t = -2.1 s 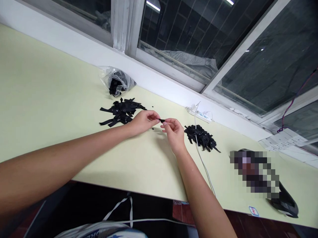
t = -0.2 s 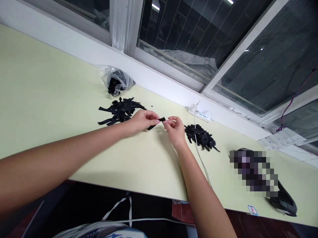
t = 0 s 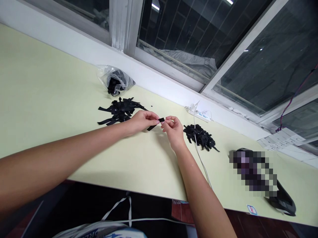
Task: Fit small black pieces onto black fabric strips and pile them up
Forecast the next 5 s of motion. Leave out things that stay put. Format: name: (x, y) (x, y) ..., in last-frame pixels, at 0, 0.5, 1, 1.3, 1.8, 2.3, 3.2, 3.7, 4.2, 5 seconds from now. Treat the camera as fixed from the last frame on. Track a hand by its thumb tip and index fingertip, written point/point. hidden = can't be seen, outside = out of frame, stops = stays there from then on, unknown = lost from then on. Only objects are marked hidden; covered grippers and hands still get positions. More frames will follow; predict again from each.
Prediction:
black fabric strip: hidden hidden hidden hidden hidden (144, 109) (148, 120) (151, 124) (155, 124) (154, 125)
left hand: (161, 123)/(159, 120) (161, 123)/(160, 121) (161, 124)/(160, 121) (160, 125)/(159, 123) (160, 126)/(158, 125) (137, 101)/(139, 100) (147, 120)/(149, 122) (150, 126)/(157, 122) (154, 123)/(157, 122) (152, 126)/(155, 129)
right hand: (162, 122)/(167, 120) (162, 122)/(166, 120) (162, 123)/(166, 121) (162, 123)/(165, 121) (158, 124)/(161, 124) unknown

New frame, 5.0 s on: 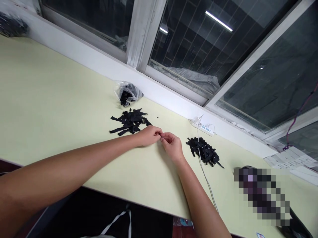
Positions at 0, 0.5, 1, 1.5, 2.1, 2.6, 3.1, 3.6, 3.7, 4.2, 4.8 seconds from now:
black fabric strip: (161, 136) (161, 136) (163, 138) (168, 136) (168, 134) (169, 137) (164, 134) (159, 125) (158, 124) (159, 123) (167, 135)
left hand: (159, 137)/(161, 139) (159, 137)/(156, 142) (159, 137)/(161, 141) (158, 135)/(161, 134) (162, 137)/(164, 137) (164, 137)/(165, 136) (164, 135)/(163, 134) (157, 124)/(157, 125) (156, 123)/(156, 124) (155, 122)/(155, 123) (164, 134)/(164, 135)
right hand: (161, 138)/(160, 136) (160, 139)/(159, 136) (165, 138)/(163, 137) (172, 137)/(171, 135) (169, 136)/(170, 134) (166, 136)/(167, 134) (166, 136)/(167, 134) (164, 133)/(162, 133) (162, 133)/(161, 134) (164, 135)/(164, 135) (170, 132)/(173, 132)

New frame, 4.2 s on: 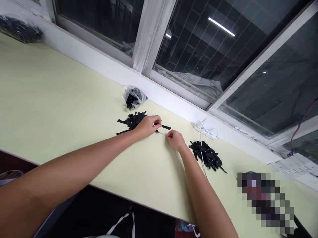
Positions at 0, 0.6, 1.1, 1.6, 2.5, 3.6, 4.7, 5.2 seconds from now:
black fabric strip: (164, 126) (172, 138) (172, 141) (171, 141) hidden hidden hidden hidden
black fabric strip: hidden hidden hidden hidden (155, 129) (167, 136) (169, 143) (165, 140)
left hand: (160, 126)/(160, 126) (169, 137)/(169, 139) (170, 137)/(170, 139) (168, 138)/(169, 138) (155, 125)/(158, 125) (167, 133)/(168, 133) (167, 139)/(172, 139) (162, 141)/(165, 145)
right hand: (168, 138)/(168, 138) (175, 136)/(177, 135) (173, 136)/(175, 136) (171, 138)/(174, 138) (210, 149)/(211, 148) (167, 136)/(167, 135) (170, 138)/(169, 139) (167, 143)/(164, 146)

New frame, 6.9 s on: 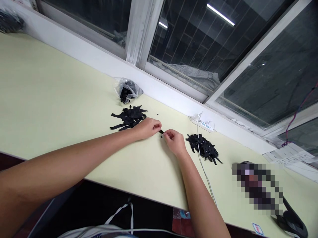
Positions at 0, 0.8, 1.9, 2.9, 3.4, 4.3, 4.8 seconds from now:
black fabric strip: (161, 132) (162, 131) (164, 129) (161, 120) (161, 121) (166, 133) (165, 133)
left hand: (160, 129)/(160, 131) (163, 133)/(166, 134) (163, 129)/(165, 129) (159, 120)/(160, 120) (159, 121)/(160, 122) (165, 134)/(167, 136) (164, 131)/(165, 133)
right hand: (166, 134)/(164, 137) (166, 132)/(164, 135) (167, 130)/(165, 132) (163, 137)/(162, 138) (165, 137)/(163, 139) (169, 129)/(170, 128) (167, 131)/(167, 130)

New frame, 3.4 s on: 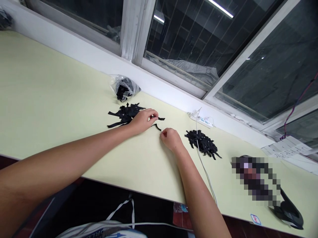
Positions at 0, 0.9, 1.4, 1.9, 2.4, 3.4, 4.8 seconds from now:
black fabric strip: (158, 118) (163, 130) (162, 129) (160, 128) (162, 129) (164, 128) (161, 129)
left hand: (156, 118)/(158, 119) (163, 131)/(164, 133) (161, 128)/(163, 130) (160, 129)/(161, 130) (162, 128)/(162, 127) (161, 127)/(160, 129) (158, 130)/(163, 132)
right hand: (163, 134)/(162, 136) (166, 126)/(167, 125) (165, 128)/(164, 127) (162, 130)/(164, 128) (164, 128)/(166, 127) (162, 130)/(161, 127) (162, 131)/(158, 129)

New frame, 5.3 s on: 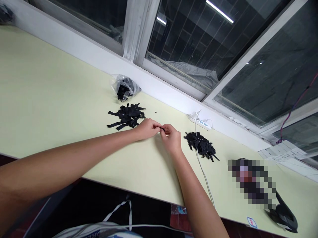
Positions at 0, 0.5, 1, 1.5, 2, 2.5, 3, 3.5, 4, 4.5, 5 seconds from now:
left hand: (159, 129)/(163, 132) (159, 130)/(161, 131) (159, 131)/(159, 133) (158, 130)/(159, 131) (157, 123)/(162, 124) (162, 128)/(163, 129) (162, 129)/(162, 130) (161, 127)/(163, 126) (162, 127)/(163, 128) (161, 126)/(161, 127) (160, 124)/(160, 124)
right hand: (162, 130)/(161, 128) (164, 130)/(163, 128) (164, 131)/(161, 131) (163, 131)/(161, 131) (168, 127)/(169, 126) (166, 128)/(167, 126) (164, 128)/(165, 127) (165, 127)/(166, 126) (165, 128)/(165, 126) stops

